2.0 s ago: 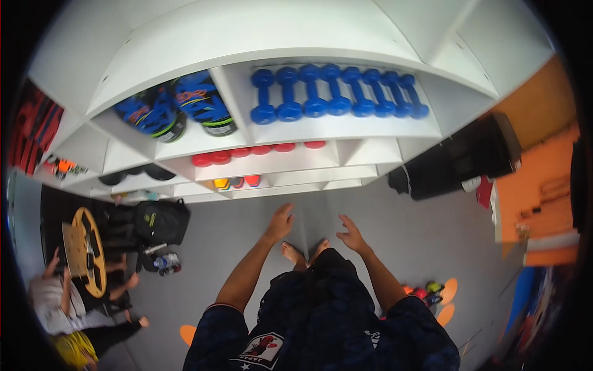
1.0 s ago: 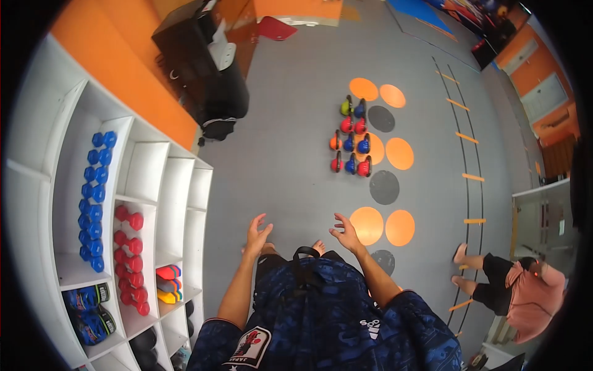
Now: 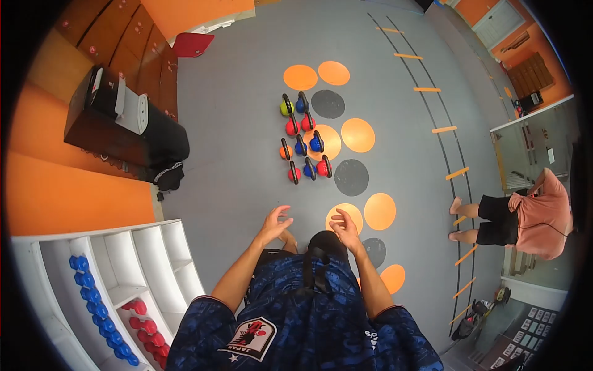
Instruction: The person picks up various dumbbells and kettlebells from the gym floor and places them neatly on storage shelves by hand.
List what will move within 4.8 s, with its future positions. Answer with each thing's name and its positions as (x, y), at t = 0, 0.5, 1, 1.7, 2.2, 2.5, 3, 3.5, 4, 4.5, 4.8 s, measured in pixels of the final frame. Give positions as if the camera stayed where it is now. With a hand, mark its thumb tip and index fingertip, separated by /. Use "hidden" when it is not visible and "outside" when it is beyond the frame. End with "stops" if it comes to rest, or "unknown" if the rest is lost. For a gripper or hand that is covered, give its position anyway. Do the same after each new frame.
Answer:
red kettlebell with black handle: (295, 173) (295, 173) (295, 173) (295, 173) (295, 173) (295, 174) (294, 178) (291, 185) (286, 211) (239, 256) (192, 261)
left hand: (292, 220)/(289, 207) (296, 170)/(295, 165) (313, 139)/(315, 140) (295, 149)/(298, 147) (292, 167)/(298, 164) (289, 170)/(295, 170) (288, 173)/(292, 173) (284, 178)/(290, 179) (280, 214)/(285, 212) (230, 252)/(232, 259) (178, 260)/(179, 266)
right hand: (332, 223)/(337, 210) (324, 179)/(327, 167) (329, 167)/(333, 165) (294, 177)/(298, 177) (294, 177)/(300, 175) (291, 177)/(296, 175) (290, 179)/(295, 179) (284, 189)/(292, 188) (279, 212)/(282, 219) (227, 253)/(224, 258) (177, 259)/(173, 263)

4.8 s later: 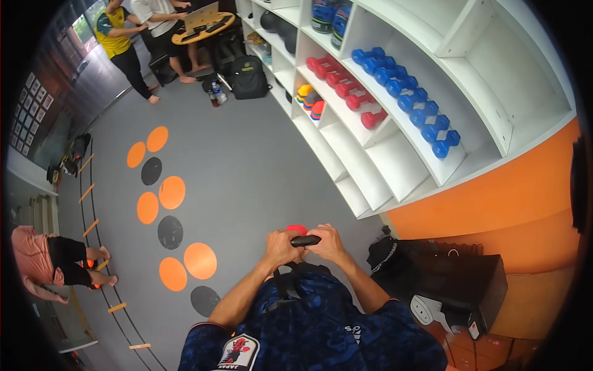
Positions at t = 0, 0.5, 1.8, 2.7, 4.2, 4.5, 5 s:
red kettlebell with black handle: (298, 234) (343, 203) (388, 145) (400, 133) (395, 138) (394, 138) (401, 139)
left hand: (302, 246)/(302, 237) (349, 208)/(348, 204) (382, 156)/(387, 148) (395, 137)/(394, 132) (382, 163)/(377, 153) (372, 178)/(368, 169) (361, 192)/(360, 183)
right hand: (306, 243)/(309, 237) (351, 203)/(358, 203) (401, 142)/(401, 139) (409, 127)/(409, 125) (407, 129)/(409, 134) (398, 137)/(402, 134) (414, 145)/(417, 138)

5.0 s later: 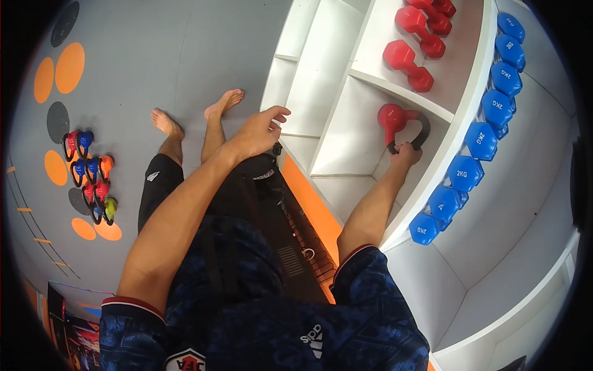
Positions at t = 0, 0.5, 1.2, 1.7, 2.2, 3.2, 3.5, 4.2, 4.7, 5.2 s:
left hand: (275, 132)/(288, 115) (276, 133)/(286, 120) (272, 136)/(284, 122) (221, 145)/(230, 121) (78, 196)/(68, 170) (101, 269)/(98, 265) (103, 278)/(99, 273) (81, 262)/(76, 260) (88, 229)/(83, 226) (104, 181)/(99, 176)
right hand: (401, 146)/(412, 143) (408, 145)/(414, 140) (403, 145)/(417, 144) (375, 151)/(396, 150) (98, 198)/(74, 158) (82, 256)/(64, 249) (94, 273)/(78, 268) (68, 245)/(62, 239) (74, 215)/(71, 209) (98, 178)/(95, 177)

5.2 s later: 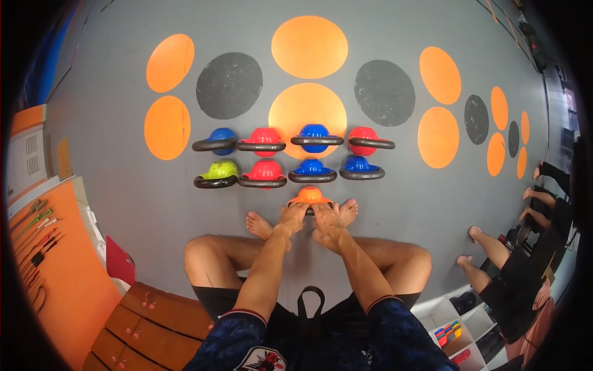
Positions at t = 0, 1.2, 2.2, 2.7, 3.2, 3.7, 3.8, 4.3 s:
orange kettlebell with black handle: (310, 198) outside outside outside outside outside stops
left hand: (302, 220)/(308, 205) outside outside outside outside outside stops
right hand: (317, 218)/(316, 207) outside unknown

